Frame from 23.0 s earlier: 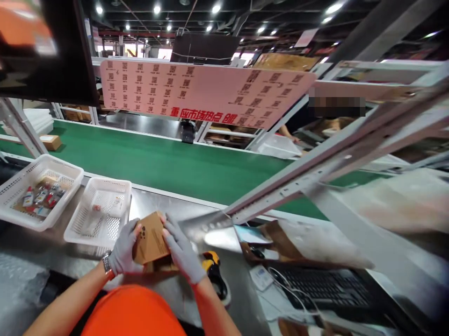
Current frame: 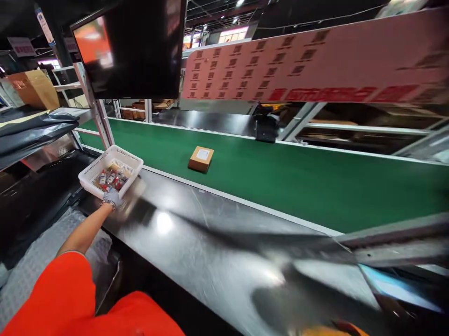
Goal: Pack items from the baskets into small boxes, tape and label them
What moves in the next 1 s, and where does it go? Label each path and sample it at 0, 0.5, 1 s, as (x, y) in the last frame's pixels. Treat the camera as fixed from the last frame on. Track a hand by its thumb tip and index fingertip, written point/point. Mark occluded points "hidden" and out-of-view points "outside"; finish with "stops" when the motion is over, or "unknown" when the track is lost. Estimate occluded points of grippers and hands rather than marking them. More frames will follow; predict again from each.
white basket of small packets: (111, 174) (129, 193) (150, 212)
left hand: (123, 194)/(121, 195) (142, 229)/(137, 229) (139, 251)/(142, 253)

